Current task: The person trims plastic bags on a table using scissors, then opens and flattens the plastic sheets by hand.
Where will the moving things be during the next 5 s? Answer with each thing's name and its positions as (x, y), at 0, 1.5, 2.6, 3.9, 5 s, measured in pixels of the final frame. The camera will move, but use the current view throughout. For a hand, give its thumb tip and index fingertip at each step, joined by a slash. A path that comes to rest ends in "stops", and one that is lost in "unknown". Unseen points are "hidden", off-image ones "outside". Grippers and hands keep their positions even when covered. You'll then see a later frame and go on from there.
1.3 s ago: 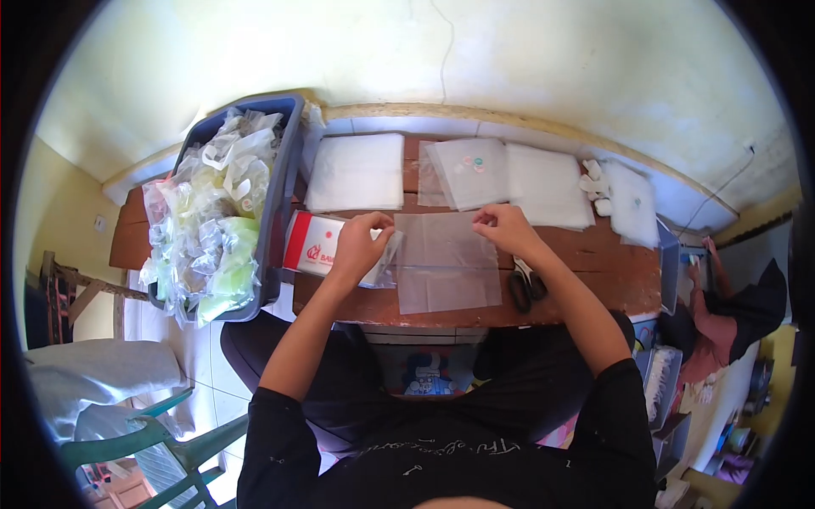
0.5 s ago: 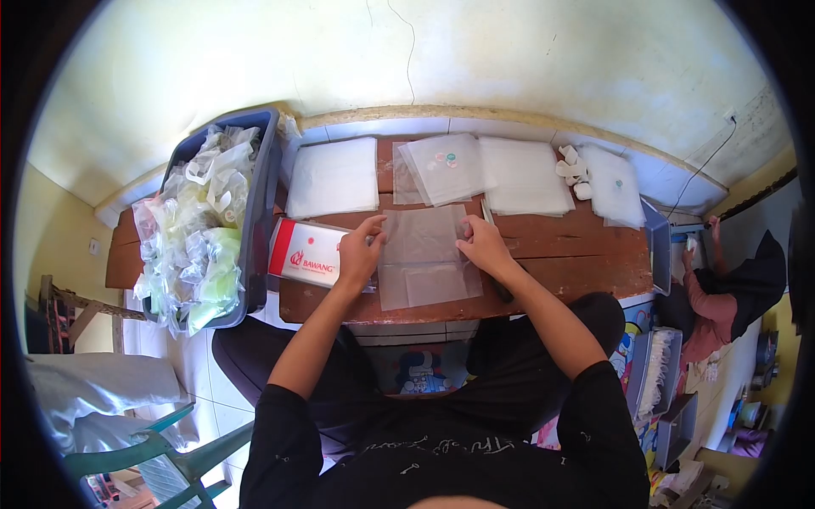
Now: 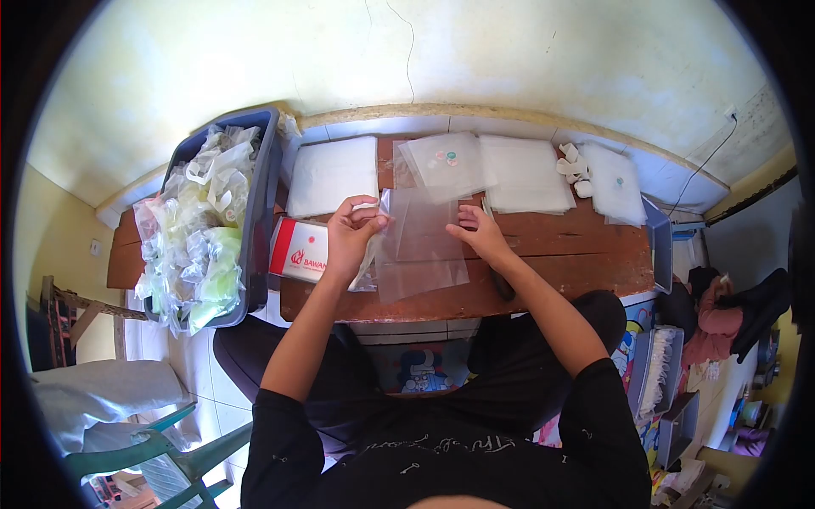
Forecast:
clear plastic sheet: (420, 244) (499, 269) (530, 153) (523, 174) (523, 172)
left hand: (382, 221)/(375, 200) (462, 249)/(470, 232) (503, 137)/(486, 116) (480, 184)/(481, 158) (488, 193)/(493, 167)
right hand: (448, 228)/(462, 208) (496, 252)/(485, 249) (563, 168)/(561, 156) (566, 186)/(560, 183) unknown

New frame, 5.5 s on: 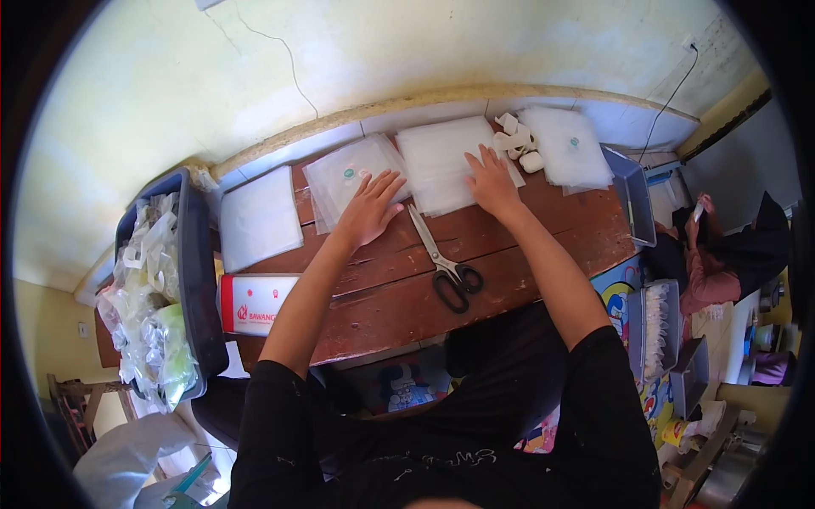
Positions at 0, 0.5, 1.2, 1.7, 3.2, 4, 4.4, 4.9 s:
left hand: (400, 206)/(402, 180) (332, 289)/(321, 264) (300, 316)/(293, 295) (289, 314)/(283, 295) (278, 316)/(272, 297) (280, 315)/(274, 295) stops
right hand: (466, 178)/(468, 155) (351, 282)/(342, 265) (310, 310)/(308, 306) (309, 310)/(312, 308) (291, 311)/(288, 310) (287, 307)/(288, 304) (289, 309)/(287, 305) (291, 312)/(293, 307)

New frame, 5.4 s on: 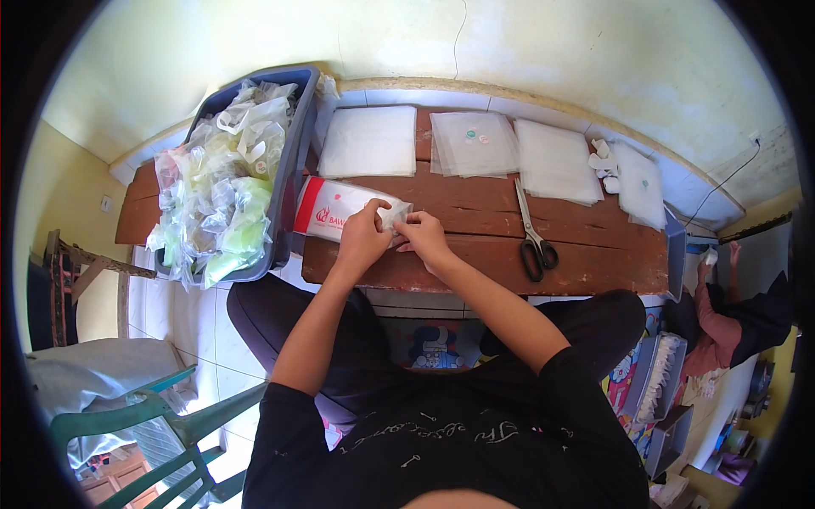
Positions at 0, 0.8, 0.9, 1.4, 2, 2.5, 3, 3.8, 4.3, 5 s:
clear plastic sheet: hidden hidden hidden hidden hidden (403, 222) (413, 225) (432, 221) (443, 207) (489, 177)
right hand: (396, 221)/(402, 218) (398, 213)/(392, 222) (400, 213)/(392, 221) (407, 220)/(398, 226) (400, 218)/(391, 222) (410, 227)/(394, 222) (429, 220)/(414, 222) (468, 213)/(452, 218) (483, 199)/(474, 206) (559, 174)/(529, 163)

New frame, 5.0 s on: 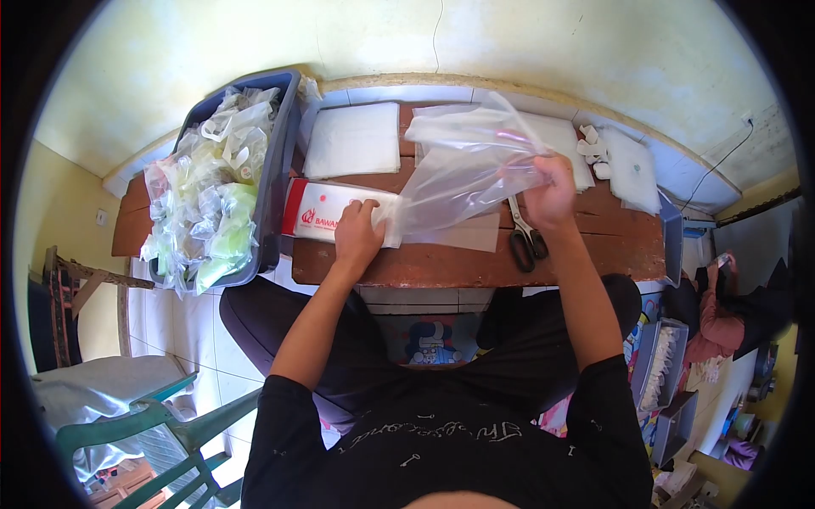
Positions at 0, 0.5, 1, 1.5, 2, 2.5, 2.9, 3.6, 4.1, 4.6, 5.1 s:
clear plastic sheet: (469, 168) (490, 174) (487, 180) (474, 189) (442, 212) (443, 198) (451, 209) (438, 164) (447, 219) (452, 200) (448, 211)
left hand: (384, 225)/(376, 207) (395, 214)/(393, 192) (377, 210)/(385, 194) (410, 202)/(410, 187) (405, 183)/(397, 146) (384, 175)/(380, 151) (397, 186)/(399, 166) (388, 198)/(391, 185) (382, 184)/(394, 179) (394, 184)/(401, 181) (404, 215)/(402, 206)
right hand: (541, 160)/(509, 151) (567, 168)/(538, 153) (559, 171)/(532, 161) (548, 177)/(505, 168) (502, 198)/(486, 175) (496, 184)/(484, 177) (506, 172)/(495, 175) (493, 198)/(489, 185) (496, 196)/(489, 191) (533, 165)/(514, 155) (492, 197)/(491, 199)

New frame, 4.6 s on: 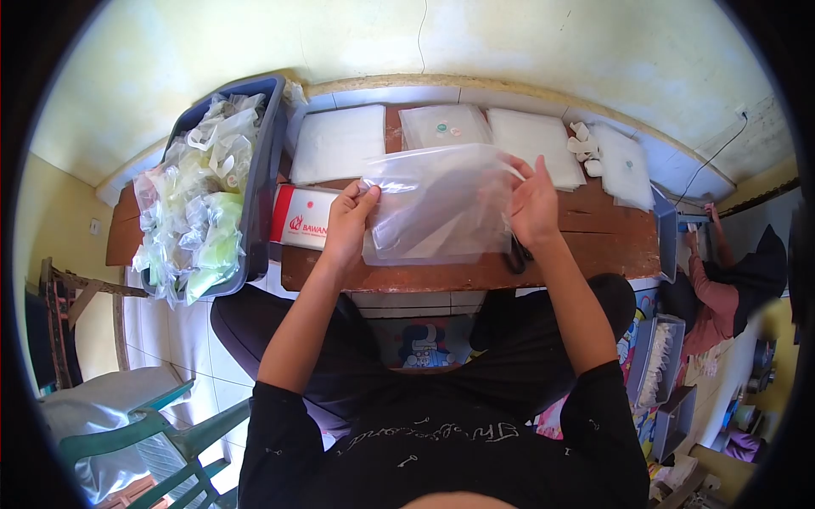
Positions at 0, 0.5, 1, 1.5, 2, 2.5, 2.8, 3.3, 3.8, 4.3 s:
clear plastic sheet: (437, 204) (435, 214) (426, 233) (428, 240) (421, 242) (430, 246) (425, 243) (431, 220) stops
left hand: (378, 189)/(385, 186) (390, 219)/(388, 210) (376, 213)/(383, 212) (386, 213)/(379, 203) (375, 201)/(370, 202) (388, 214)/(386, 208) (379, 205)/(380, 195) (391, 222)/(379, 195) (381, 216)/(378, 213) (385, 219)/(382, 224)
right hand: (519, 166)/(500, 156) (480, 199)/(479, 200) (474, 229)/(477, 243) (475, 239)/(480, 250) (468, 241)/(475, 251) (469, 187)/(464, 185) (468, 187)/(461, 183) (482, 184)/(477, 178) (470, 205)/(477, 183) (479, 208)/(480, 186)

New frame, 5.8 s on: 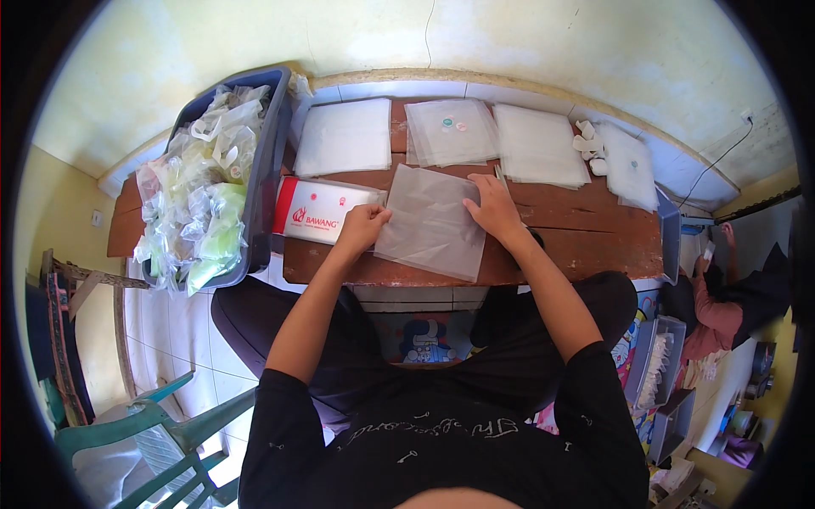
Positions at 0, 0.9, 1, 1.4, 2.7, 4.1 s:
clear plastic sheet: (432, 221) (430, 248) (431, 246) (434, 236) (426, 226) (438, 221)
left hand: (388, 213)/(386, 218) (399, 209)/(385, 214) (398, 207)/(384, 211) (395, 207)/(393, 195) (391, 192)/(384, 175) (400, 202)/(385, 181)
right hand: (466, 202)/(472, 178) (455, 216)/(466, 216) (459, 214)/(469, 215) (462, 200)/(473, 205) (433, 218)/(444, 182) (434, 218)/(440, 188)

